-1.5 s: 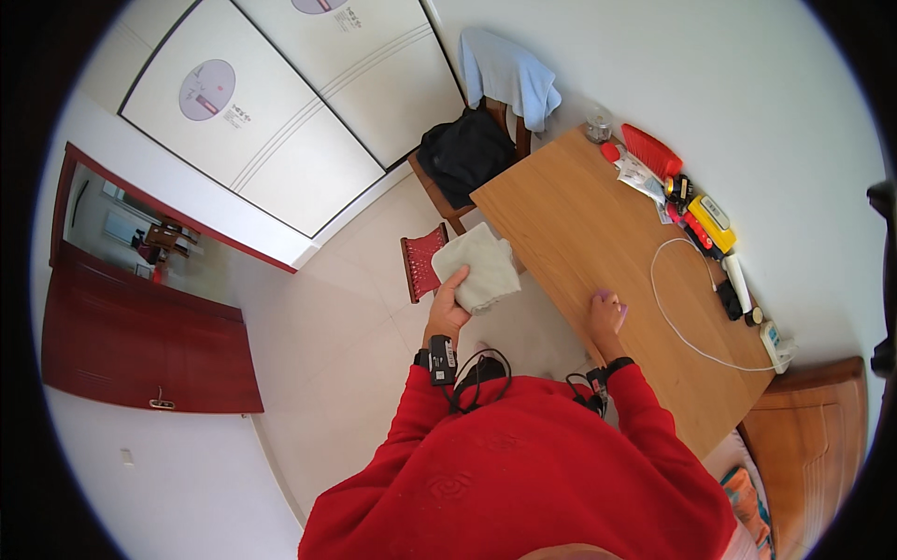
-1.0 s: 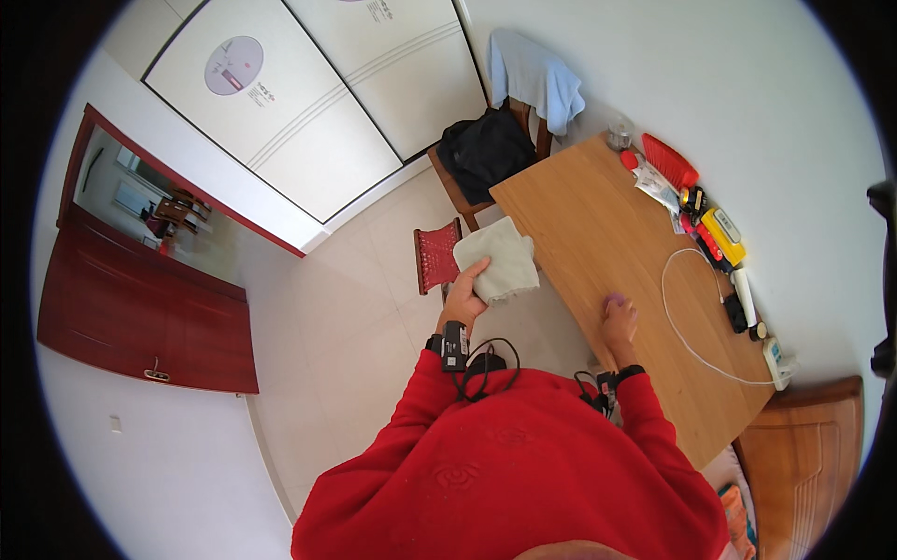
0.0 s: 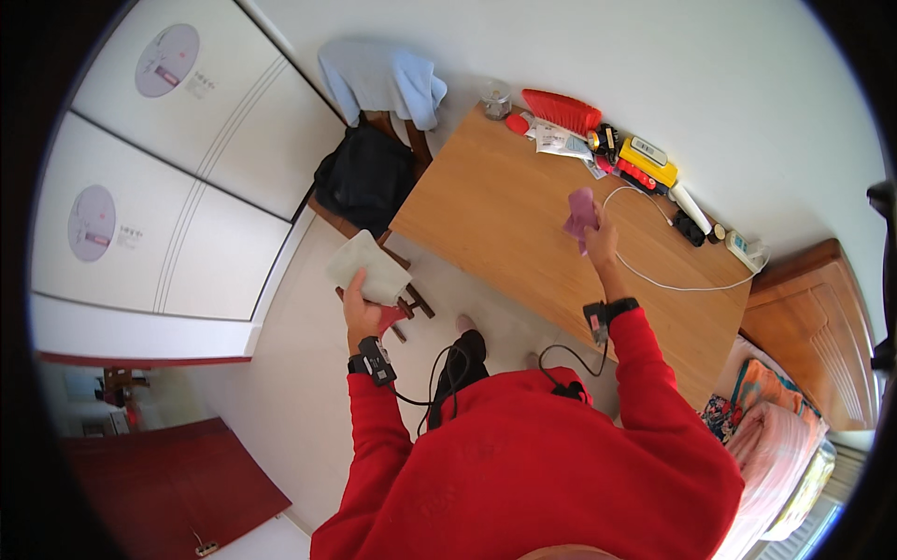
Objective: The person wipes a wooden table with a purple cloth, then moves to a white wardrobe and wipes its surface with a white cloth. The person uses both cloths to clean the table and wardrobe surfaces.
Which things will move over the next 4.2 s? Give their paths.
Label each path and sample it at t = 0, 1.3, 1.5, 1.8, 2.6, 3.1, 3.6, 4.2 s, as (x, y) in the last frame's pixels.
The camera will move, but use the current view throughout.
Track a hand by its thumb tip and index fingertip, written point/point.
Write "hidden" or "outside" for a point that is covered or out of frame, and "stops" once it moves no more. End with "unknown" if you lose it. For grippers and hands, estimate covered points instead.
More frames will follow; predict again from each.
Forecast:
white cloth: (370, 267) (417, 222) (416, 220) (417, 219) (366, 252) (372, 248) (392, 233) (451, 220)
purple cloth: (582, 216) (483, 136) (482, 132) (455, 167) (414, 239) (583, 209) (443, 245) (659, 357)
left hand: (357, 269)/(361, 260) (423, 251)/(424, 226) (422, 250)/(424, 225) (422, 246)/(423, 224) (358, 253)/(359, 251) (364, 249)/(365, 246) (386, 233)/(385, 228) (452, 225)/(450, 220)
right hand: (587, 230)/(592, 203) (485, 149)/(484, 126) (483, 144)/(478, 128) (467, 179)/(453, 167) (431, 252)/(413, 245) (570, 222)/(574, 203) (447, 269)/(436, 253) (644, 366)/(659, 351)

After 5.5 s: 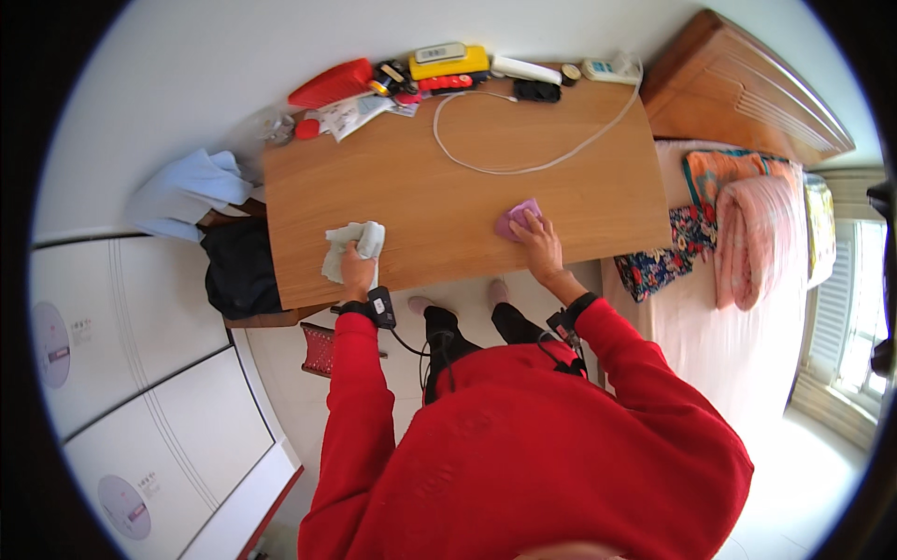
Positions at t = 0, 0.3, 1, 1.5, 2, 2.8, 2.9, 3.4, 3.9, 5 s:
white cloth: (353, 246) (360, 241) (388, 265) (337, 330) (345, 325) (342, 333) (343, 333) (345, 337) stops
purple cloth: (517, 220) (514, 218) (508, 205) (504, 198) (508, 198) (506, 197) (505, 197) (507, 197) (485, 203) (508, 204)
left hand: (374, 258)/(358, 243) (377, 252)/(365, 240) (395, 277)/(388, 265) (336, 335)/(332, 331) (344, 332)/(341, 323) (341, 339)/(338, 329) (341, 339)/(338, 330) (344, 343)/(342, 333) stops
right hand: (531, 240)/(517, 222) (531, 237)/(509, 219) (516, 213)/(504, 196) (514, 211)/(501, 189) (514, 208)/(504, 186) (513, 204)/(503, 183) (513, 204)/(503, 183) (516, 204)/(503, 190) (489, 204)/(477, 198) (512, 203)/(502, 204)

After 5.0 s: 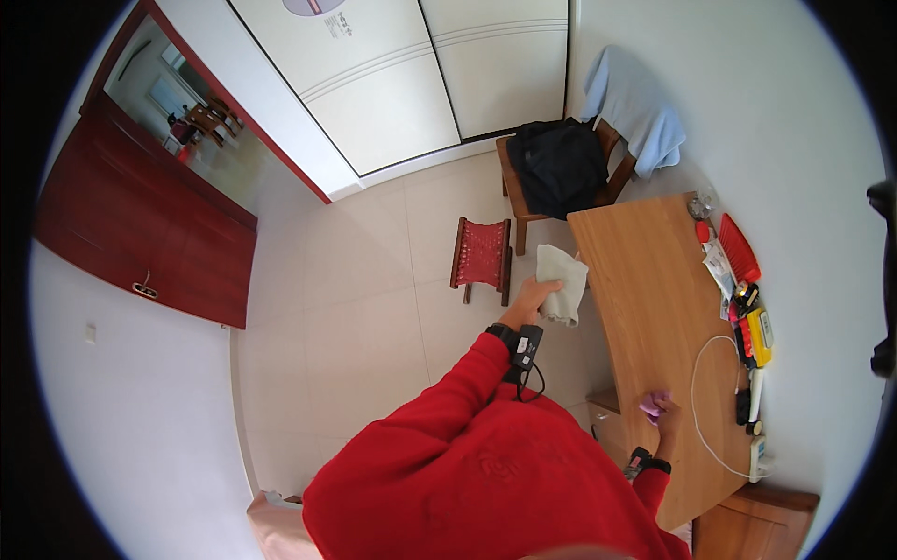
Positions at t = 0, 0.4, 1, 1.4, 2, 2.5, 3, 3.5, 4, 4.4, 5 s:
white cloth: (562, 283) (556, 280) (548, 283) (566, 294) (583, 295) (555, 282) (569, 288) (573, 292) (580, 325) (560, 321) (519, 293)
purple cloth: (655, 406) (676, 413) (634, 347) (618, 366) (667, 472) (600, 325) (633, 417) (668, 382) (610, 362) (651, 390) (572, 335)
left hand: (560, 283)/(561, 281) (554, 281)/(555, 278) (546, 290)/(550, 276) (566, 294)/(566, 285) (584, 295)/(583, 288) (555, 280)/(555, 273) (568, 286)/(570, 277) (572, 289)/(574, 282) (575, 313)/(576, 317) (555, 306)/(555, 306) (510, 283)/(515, 275)
right hand: (655, 409)/(653, 401) (672, 416)/(679, 405) (630, 351)/(633, 340) (616, 381)/(614, 371) (658, 472)/(666, 471) (601, 341)/(598, 329) (631, 422)/(632, 414) (684, 386)/(672, 375) (621, 347)/(610, 340) (662, 378)/(659, 369) (577, 333)/(579, 319)

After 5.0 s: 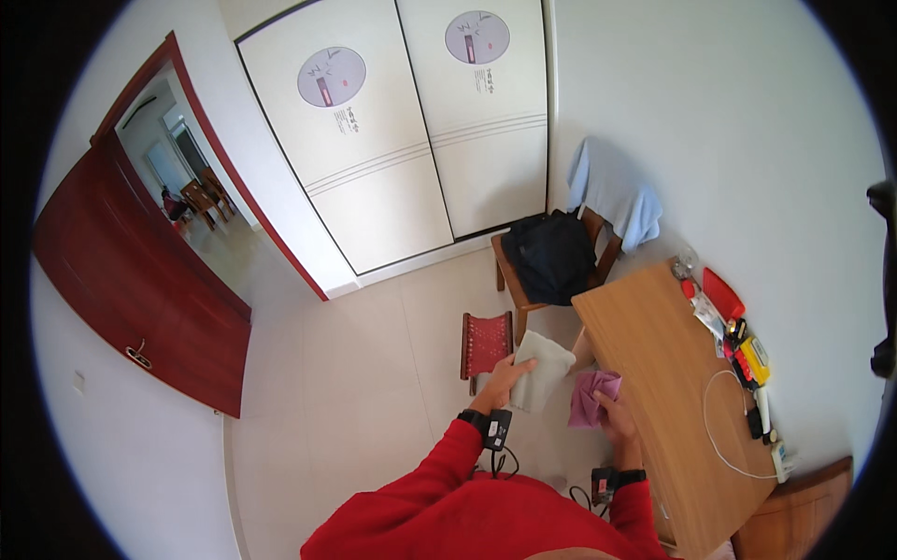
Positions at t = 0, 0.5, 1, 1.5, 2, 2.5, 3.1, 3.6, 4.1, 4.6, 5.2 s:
white cloth: (541, 370) (506, 378) (466, 375) (461, 375) (485, 377) (495, 382) (518, 380) (547, 372) (581, 384) (557, 384) (515, 396)
purple cloth: (593, 398) (565, 409) (537, 391) (553, 371) (577, 396) (563, 402) (652, 479) (659, 489) (671, 499) (647, 451) (642, 456)
left hand: (533, 361)/(535, 355) (492, 356)/(498, 359) (447, 355)/(456, 357) (443, 355)/(453, 357) (474, 359)/(482, 358) (491, 372)/(494, 364) (507, 374)/(514, 362) (541, 364)/(545, 355) (577, 371)/(576, 368) (551, 374)/(551, 368) (506, 385)/(507, 381)
right hand: (597, 395)/(596, 383) (574, 392)/(565, 388) (567, 362)/(536, 362) (576, 339)/(557, 335) (596, 372)/(581, 368) (570, 390)/(580, 372) (662, 478)/(674, 471) (660, 472)/(665, 468) (653, 502)/(666, 489) (632, 457)/(636, 440) (627, 477)/(622, 461)

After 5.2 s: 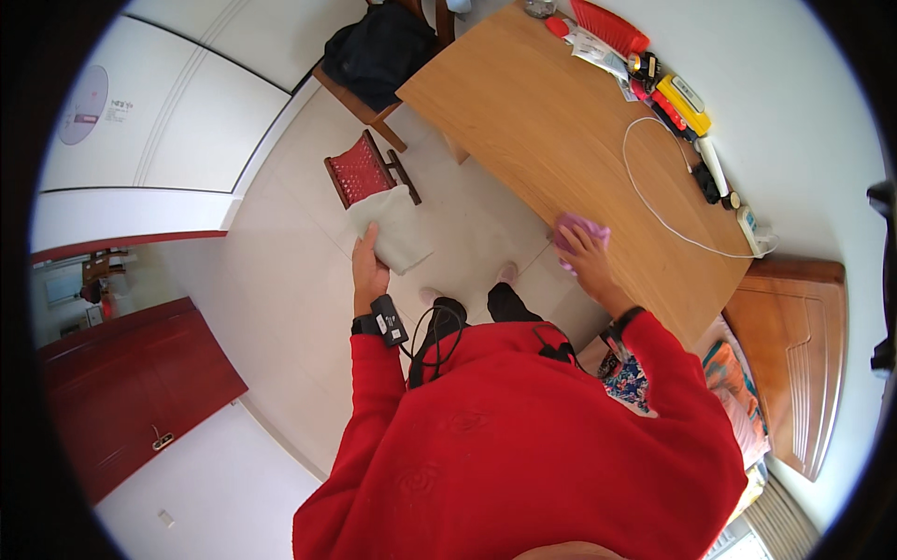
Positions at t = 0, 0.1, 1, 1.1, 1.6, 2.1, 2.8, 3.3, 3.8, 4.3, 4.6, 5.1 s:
white cloth: (391, 228) (396, 224) (386, 223) (383, 209) (352, 182) (339, 170) (339, 156) (345, 156) (353, 150) (346, 152) (341, 157) (342, 148)
purple cloth: (580, 237) (594, 254) (485, 136) (483, 134) (453, 111) (434, 96) (502, 46) (521, 11) (522, 39) (407, 118) (561, 93) (454, 91)
left hand: (372, 224)/(377, 216) (378, 218)/(383, 211) (367, 218)/(372, 214) (365, 203)/(370, 199) (336, 175)/(345, 173) (322, 163)/(332, 163) (320, 150)/(329, 154) (328, 149)/(336, 155) (338, 145)/(345, 148) (327, 147)/(336, 149) (321, 152)/(332, 154) (323, 143)/(334, 145)
right hand: (573, 265)/(558, 248) (586, 281)/(572, 264) (479, 157)/(464, 152) (479, 156)/(462, 149) (446, 130)/(431, 122) (429, 105)/(417, 96) (491, 48)/(488, 43) (510, 4)/(510, 1) (491, 40)/(494, 40) (411, 113)/(404, 108) (561, 83)/(553, 81) (442, 103)/(434, 91)

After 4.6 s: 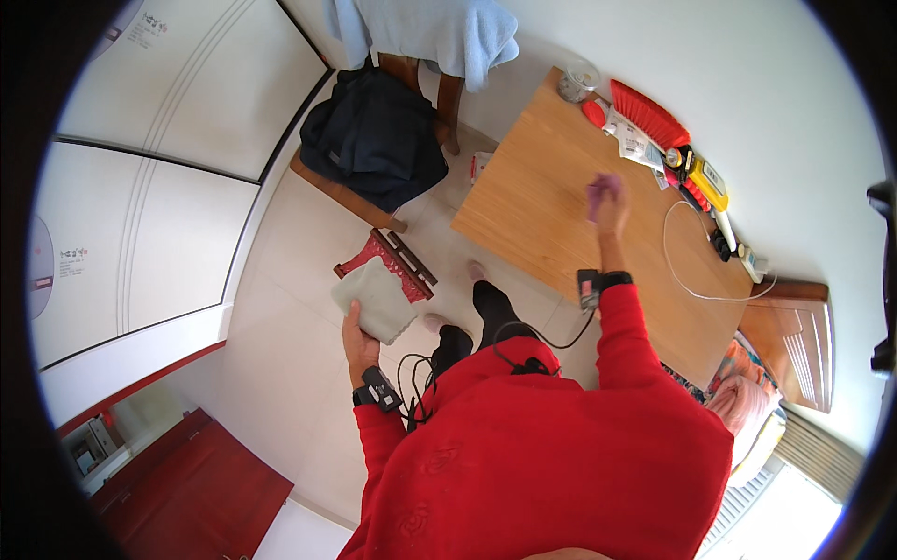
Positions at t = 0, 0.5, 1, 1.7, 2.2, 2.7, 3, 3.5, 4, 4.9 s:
white cloth: (376, 298) (378, 292) (383, 289) (370, 293) (382, 269) (363, 280) (342, 292) (326, 307) (330, 305) (306, 302)
purple cloth: (603, 196) (488, 202) (580, 284) (467, 207) (553, 266) (517, 272) (446, 213) (435, 182) (411, 217) (351, 187)
left hand: (354, 300)/(361, 292) (356, 294)/(363, 284) (363, 287)/(369, 277) (349, 293)/(354, 284) (362, 269)/(370, 258) (343, 280)/(349, 268) (317, 294)/(328, 279) (292, 306)/(311, 288) (300, 307)/(315, 294) (279, 314)/(289, 294)
right hand: (602, 185)/(593, 182) (476, 216)/(466, 203) (571, 300)/(554, 294) (456, 232)/(443, 231) (556, 292)/(546, 294) (515, 267)/(502, 265) (463, 186)/(444, 179) (457, 173)/(439, 164) (426, 200)/(403, 198) (374, 161)/(350, 162)

